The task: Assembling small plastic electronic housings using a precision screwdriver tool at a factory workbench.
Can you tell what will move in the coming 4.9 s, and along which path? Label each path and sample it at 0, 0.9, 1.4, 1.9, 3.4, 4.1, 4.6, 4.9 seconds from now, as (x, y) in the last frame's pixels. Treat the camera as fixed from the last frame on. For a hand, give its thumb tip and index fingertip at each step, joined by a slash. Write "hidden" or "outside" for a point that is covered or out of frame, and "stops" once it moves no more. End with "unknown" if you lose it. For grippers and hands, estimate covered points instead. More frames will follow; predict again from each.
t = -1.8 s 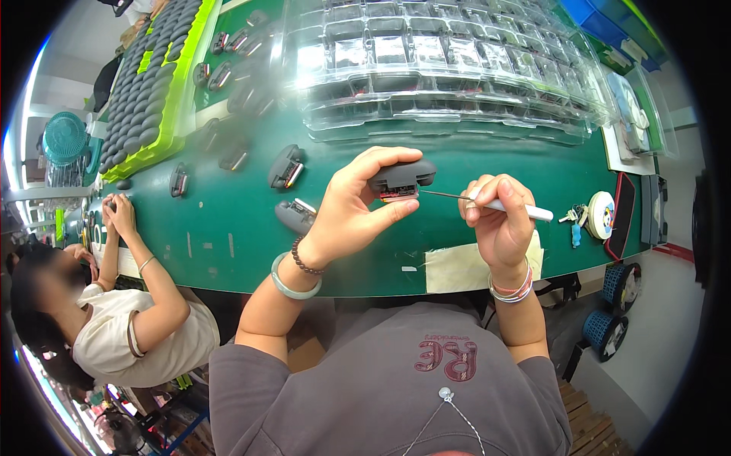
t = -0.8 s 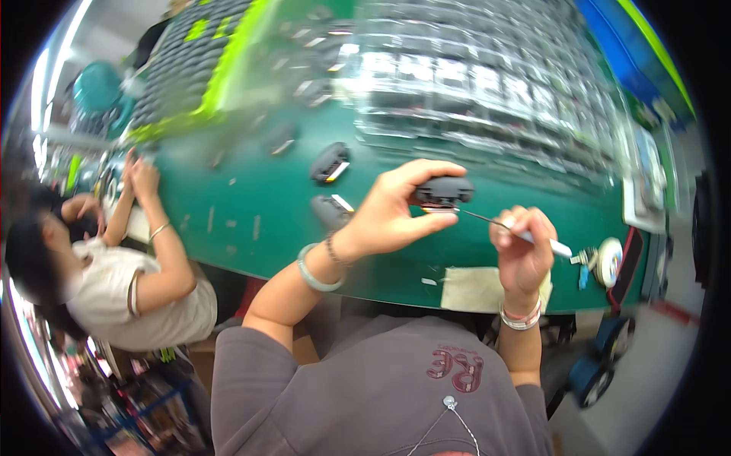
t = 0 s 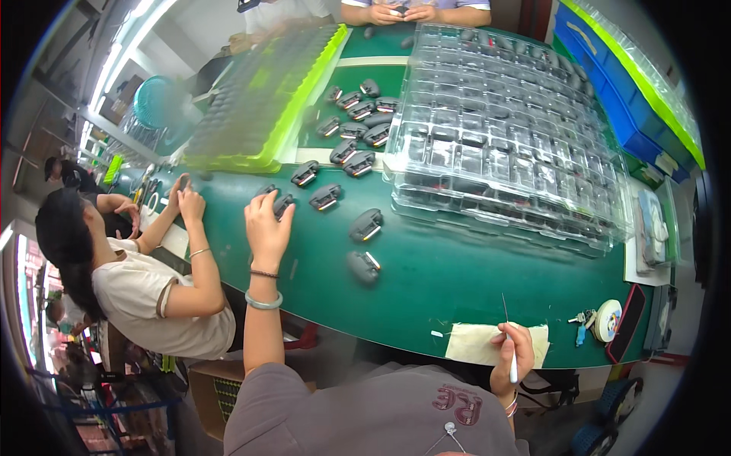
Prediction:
white-handled precision screwdriver: (511, 345) (500, 348) (503, 344) (534, 336) (526, 285) (522, 287) (524, 284) (514, 270)
dark gray plastic housing: hidden hidden (436, 18) (417, 173) (448, 237) (454, 251) (460, 264) (461, 254)
left hand: (289, 207)/(273, 192) (456, 37)/(449, 32) (436, 17)/(439, 21) (408, 182)/(421, 159) (457, 257)/(460, 222) (460, 275)/(465, 235) (462, 287)/(472, 248) (463, 279)/(471, 239)
right hand: (507, 339)/(502, 325) (496, 336)/(494, 327) (496, 335)/(497, 325) (524, 315)/(515, 305) (514, 271)/(503, 270) (511, 272)/(494, 279) (520, 267)/(501, 282) (515, 256)/(504, 274)

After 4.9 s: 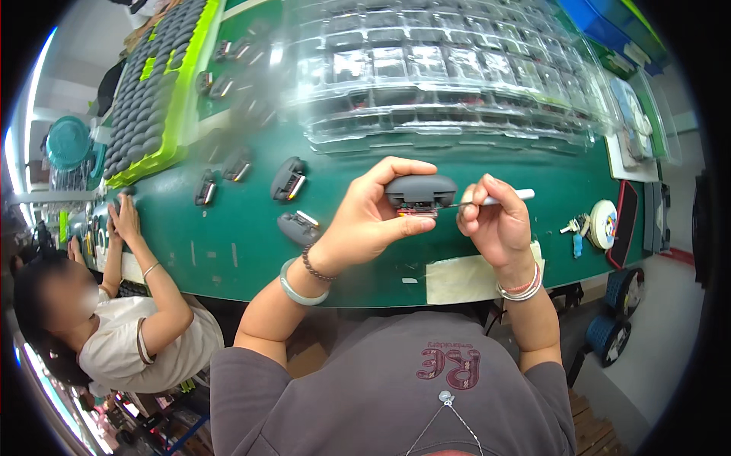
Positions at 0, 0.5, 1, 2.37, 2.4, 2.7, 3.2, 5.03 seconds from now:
white-handled precision screwdriver: (493, 199) (529, 208) (520, 220) (509, 218) (508, 218) (508, 220) (510, 223) (511, 213)
left hand: (430, 226)/(429, 171) (438, 209)/(438, 163) (429, 215)/(426, 164) (430, 231)/(433, 182) (430, 231)/(433, 182) (429, 227)/(429, 178) (426, 226)/(430, 180) (426, 220)/(423, 168)
right hand: (491, 181)/(482, 206) (532, 186)/(519, 199) (517, 194)/(485, 211) (505, 193)/(480, 220) (505, 192)/(480, 219) (505, 195)/(480, 219) (505, 197)/(480, 222) (514, 187)/(489, 212)

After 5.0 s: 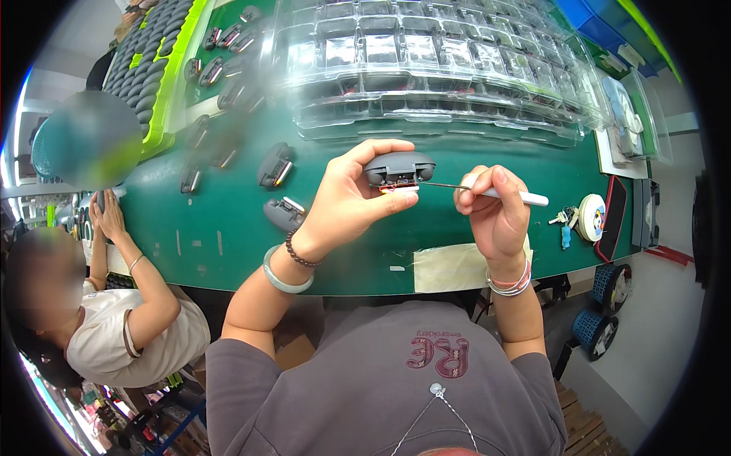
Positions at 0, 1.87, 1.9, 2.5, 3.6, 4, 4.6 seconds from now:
white-handled precision screwdriver: (500, 194) (494, 250) (494, 251) (495, 252) (512, 206) (509, 207) (501, 194)
dark gray plastic housing: (400, 171) hidden hidden (164, 176) stops
left hand: (414, 198)/(411, 148) outside outside outside (418, 201)/(415, 145) (418, 204)/(416, 150) (424, 212)/(419, 154)
right hand: (503, 168)/(477, 193) (482, 241)/(483, 233) (483, 241)/(484, 233) (484, 239)/(484, 232) (508, 178)/(474, 195) (497, 180)/(467, 200) (495, 165)/(473, 194)

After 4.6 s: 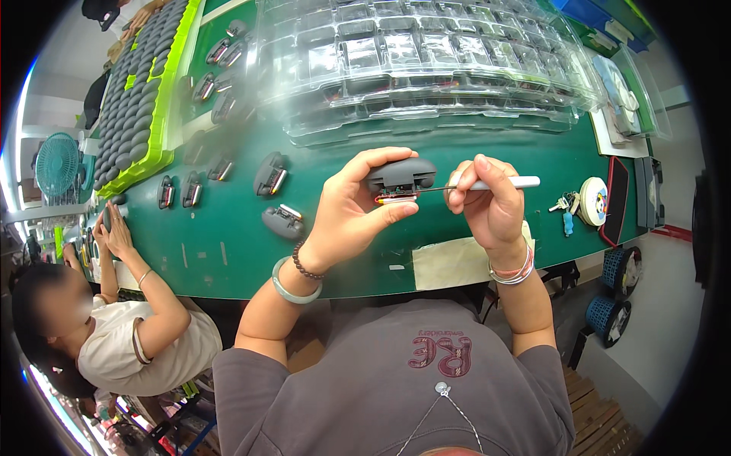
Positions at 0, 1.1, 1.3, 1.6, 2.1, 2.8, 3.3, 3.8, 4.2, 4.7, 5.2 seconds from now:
white-handled precision screwdriver: (493, 185) (498, 197) (496, 197) (492, 191) (490, 189) (487, 188) (471, 177) (508, 251) (490, 260) (477, 262) (470, 259)
dark gray plastic housing: (402, 179) (392, 174) (394, 177) (400, 181) (399, 180) (398, 179) (396, 178) (372, 156) (309, 161) (243, 162) (201, 165)
left hand: (416, 209)/(406, 152) (406, 201)/(397, 147) (408, 205)/(399, 149) (414, 209)/(410, 156) (412, 207)/(407, 155) (411, 207)/(406, 154) (411, 208)/(404, 152) (393, 181)/(376, 130) (326, 185)/(302, 137) (185, 161)/(168, 158) outside
right hand: (484, 156)/(464, 187) (494, 165)/(469, 195) (486, 168)/(462, 196) (483, 162)/(458, 195) (482, 162)/(460, 194) (481, 160)/(461, 191) (468, 152)/(460, 182) (495, 235)/(483, 232) (477, 247)/(473, 234) (462, 251)/(462, 240) (455, 252)/(457, 235)

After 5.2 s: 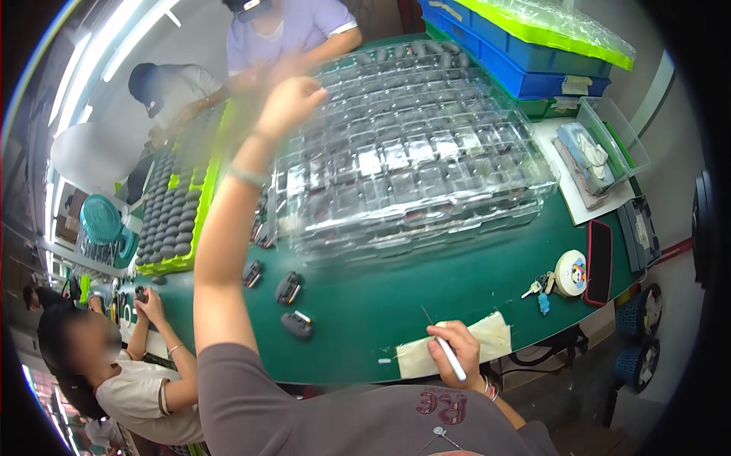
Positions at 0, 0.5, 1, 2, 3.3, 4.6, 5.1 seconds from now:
white-handled precision screwdriver: (445, 348) (451, 348) (455, 346) (461, 295) (452, 288) (450, 296) (451, 299)
dark gray plastic housing: (234, 273) (212, 268) stops
dark gray plastic housing: hidden hidden (307, 111) (380, 291) (379, 292) (383, 298) (382, 297)
left hand: (324, 97)/(318, 90) (356, 61)/(366, 52) (293, 101)/(310, 108) (393, 312)/(392, 269) (394, 312)/(395, 272) (392, 319)/(397, 278) (389, 316)/(395, 279)
right hand: (433, 343)/(433, 330) (436, 341)/(435, 332) (442, 340)/(438, 333) (443, 274)/(431, 298) (441, 267)/(431, 292) (440, 277)/(428, 303) (438, 280)/(427, 306)

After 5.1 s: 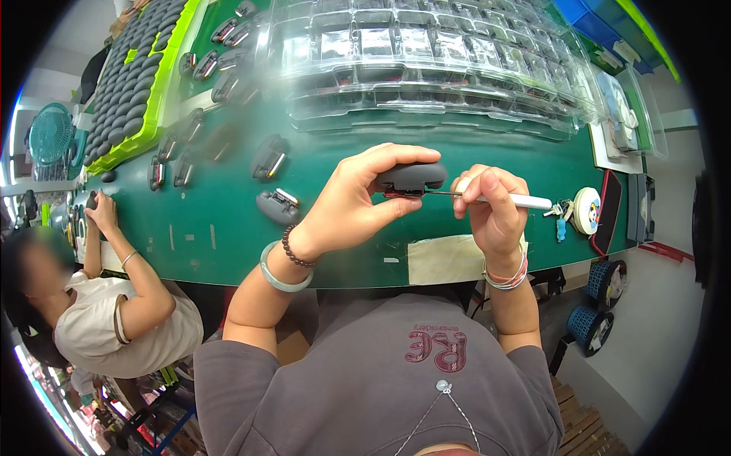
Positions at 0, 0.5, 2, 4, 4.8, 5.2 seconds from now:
white-handled precision screwdriver: (503, 198) (502, 196) (477, 258) (480, 252) (515, 163) (521, 176)
dark gray plastic housing: (411, 179) (411, 177) (297, 131) hidden (186, 131) (186, 131)
dark gray plastic housing: hidden hidden hidden outside (400, 140) (401, 130)
left hand: (416, 206)/(433, 156) (416, 206)/(431, 155) (293, 153)/(286, 104) outside (411, 159)/(411, 113) (419, 158)/(412, 106)
right hand: (493, 170)/(467, 201) (493, 170)/(468, 199) (462, 246)/(468, 241) (467, 242)/(461, 236) (525, 135)/(494, 147) (522, 143)/(495, 164)

